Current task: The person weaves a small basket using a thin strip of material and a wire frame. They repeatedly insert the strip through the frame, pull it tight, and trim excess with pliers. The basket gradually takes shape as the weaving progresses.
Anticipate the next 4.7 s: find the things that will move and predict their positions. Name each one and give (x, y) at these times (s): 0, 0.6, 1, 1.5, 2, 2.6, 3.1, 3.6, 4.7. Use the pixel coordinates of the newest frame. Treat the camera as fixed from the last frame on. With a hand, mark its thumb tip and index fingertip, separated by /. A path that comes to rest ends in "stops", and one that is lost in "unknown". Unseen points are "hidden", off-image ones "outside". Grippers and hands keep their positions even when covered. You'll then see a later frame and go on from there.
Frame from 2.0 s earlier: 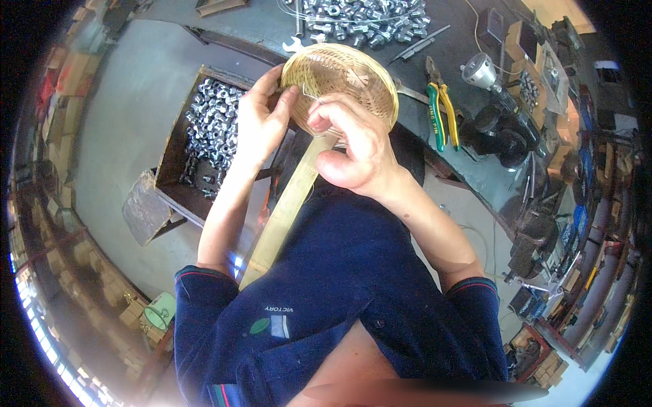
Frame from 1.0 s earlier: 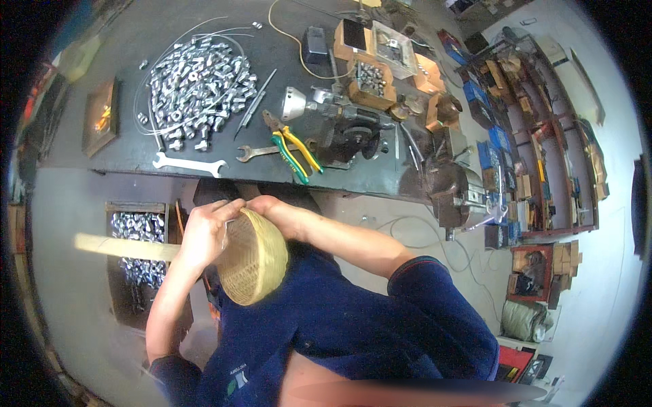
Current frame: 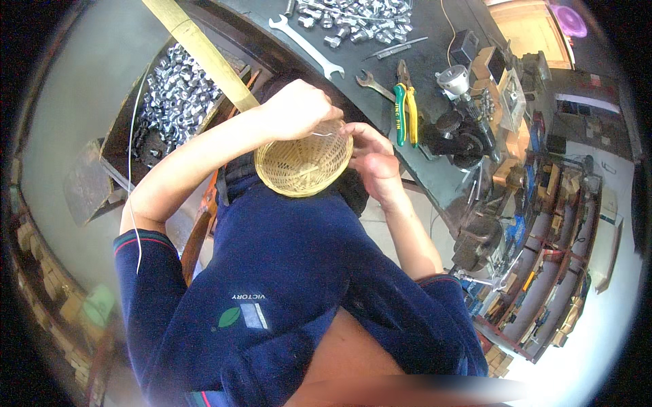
woven bamboo basket with long flat handle: (304, 161) (312, 134) (317, 154) (309, 153) stops
long thin metal wire: (133, 122) (174, 148) (142, 141) (127, 145) (149, 153) (118, 158) (141, 160) (129, 159) (137, 158)
left hand: (325, 121)/(337, 112) (318, 170)/(334, 155) (303, 149)/(308, 141) (320, 146)/(330, 150) (328, 135)/(336, 139) (326, 129)/(331, 126) (328, 134)/(324, 137) (334, 137)/(327, 137) (333, 135)/(323, 135)
right hand: (354, 157)/(339, 131) (348, 179)/(342, 160) (349, 200)/(350, 177) (344, 199)/(349, 178) (342, 200)/(352, 179) (335, 195)/(345, 174) (332, 195)/(346, 176) stops

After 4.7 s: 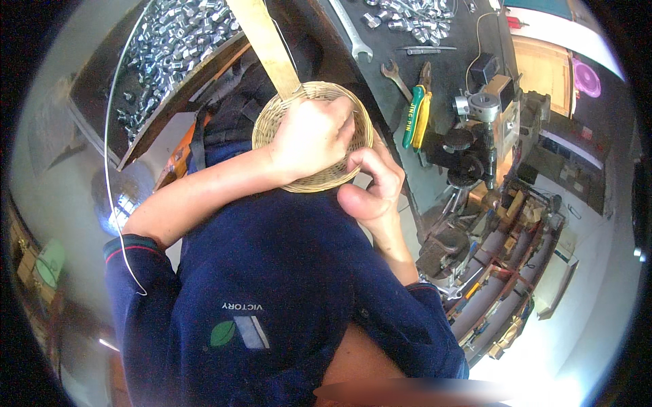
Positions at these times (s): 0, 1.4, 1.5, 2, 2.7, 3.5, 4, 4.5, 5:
long thin metal wire: (109, 102) (118, 102) (135, 102) (140, 107) (126, 102) (76, 88) (67, 82) (88, 88) (73, 87)
left hand: (350, 122)/(339, 119) (348, 116)/(349, 119) (350, 118)/(351, 125) (348, 110)/(349, 122) (356, 114)/(356, 127) (356, 116)/(354, 115) (347, 130)/(342, 127) (354, 117)/(348, 111) (354, 117)/(347, 116)
right hand: (336, 184)/(351, 167) (339, 184)/(354, 171) (343, 183)/(356, 173) (350, 182)/(356, 172) (350, 183)/(357, 173) (345, 186)/(354, 168) (337, 186)/(347, 167) (344, 182)/(352, 169) (337, 181)/(348, 167)

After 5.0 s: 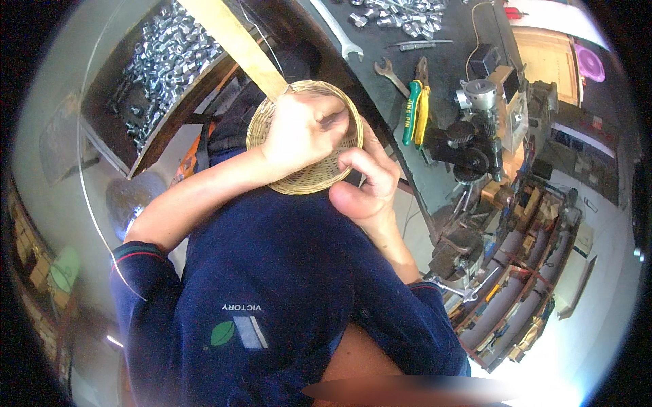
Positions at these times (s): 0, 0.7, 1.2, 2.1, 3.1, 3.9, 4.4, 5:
long thin metal wire: (79, 104) (83, 76) (117, 67) (118, 85) (123, 98) (181, 119) (199, 123) (199, 122)
left hand: (344, 116)/(338, 115) (339, 120)/(337, 118) (345, 129)/(347, 128) (344, 127)/(348, 124) (341, 128)/(346, 125) (340, 126)/(345, 120) stops

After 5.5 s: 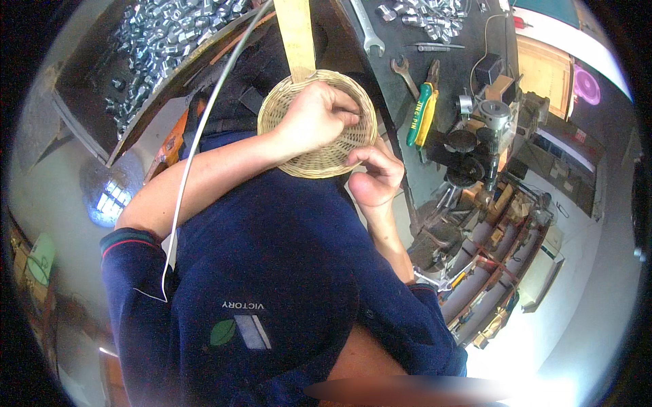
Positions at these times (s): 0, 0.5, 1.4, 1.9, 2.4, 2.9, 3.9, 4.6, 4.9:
woven bamboo basket with long flat handle: (320, 130) (320, 133) (310, 120) (309, 113) (325, 99) (312, 100) (306, 108) stops
long thin metal wire: (211, 102) (130, 99) (86, 40) hidden (308, 8) outside outside outside outside
green and yellow pliers: (425, 101) (425, 101) (425, 101) (425, 101) (425, 101) (425, 101) (432, 90) (426, 149) (403, 163)
left hand: (356, 120)/(358, 113) (358, 121)/(362, 118) (327, 114)/(327, 107) (319, 103)/(326, 100) (310, 88)/(323, 80) (308, 61)/(316, 66) (303, 99)/(313, 83) (302, 101)/(314, 86) (306, 102)/(318, 88)
right hand: (347, 172)/(347, 163) (342, 172)/(349, 163) (316, 169)/(326, 147) (297, 171)/(309, 137) (315, 175)/(315, 133) (311, 180)/(311, 156) (410, 94)/(415, 90) (479, 187)/(411, 161) (459, 172)/(397, 177)

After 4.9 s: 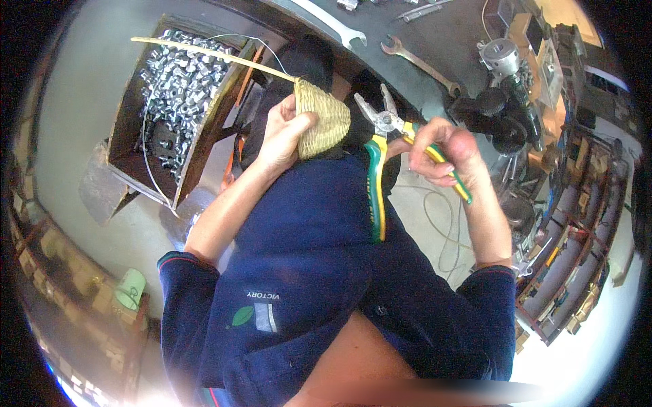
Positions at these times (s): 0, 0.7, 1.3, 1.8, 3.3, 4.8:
long thin metal wire: (158, 79) (166, 77) (164, 76) (159, 74) (161, 67) (173, 71)
green and yellow pliers: (399, 151) (382, 168) (379, 157) (381, 132) (365, 128) (377, 171)
left hand: (315, 116)/(323, 99) (320, 115)/(328, 99) (321, 114)/(329, 101) (325, 107)/(333, 93) (298, 116)/(312, 113) (306, 113)/(313, 112)
right hand: (470, 141)/(412, 164) (433, 142)/(381, 189) (427, 128)/(379, 178) (396, 167)/(371, 151) (368, 165)/(338, 127) (409, 176)/(381, 191)

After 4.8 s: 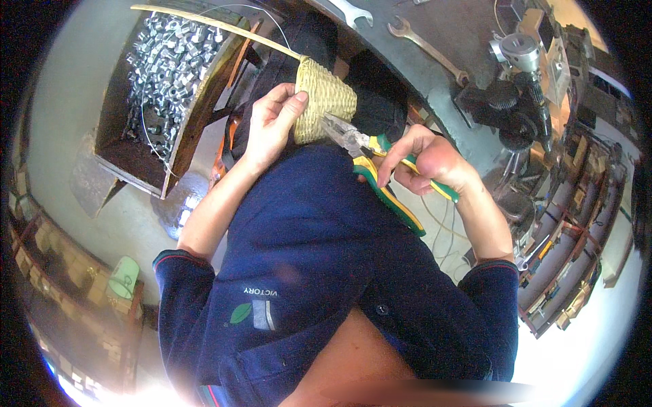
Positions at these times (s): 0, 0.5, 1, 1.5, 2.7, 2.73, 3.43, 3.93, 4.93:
woven bamboo basket with long flat handle: (323, 99) (324, 93) (324, 90) (340, 97) outside outside outside (247, 13) (190, 171)
long thin metal wire: (156, 53) (152, 57) (151, 58) (175, 48) hidden hidden (75, 72) (80, 85) (40, 177)
green and yellow pliers: (382, 163) (376, 155) (393, 171) (417, 197) (460, 314) (457, 314) (424, 218) (463, 50) (416, 51)
left hand: (304, 95)/(311, 94) (303, 90)/(311, 89) (306, 90)/(303, 87) (327, 98)/(328, 93) outside outside outside outside (147, 138)/(166, 134)
right hand: (417, 170)/(384, 183) (408, 153)/(360, 169) (411, 191)/(390, 192) (450, 226)/(404, 226) (435, 316)/(402, 280) (431, 313)/(402, 278) (403, 195)/(365, 174) (432, 67)/(437, 44) (207, 112)/(200, 106)

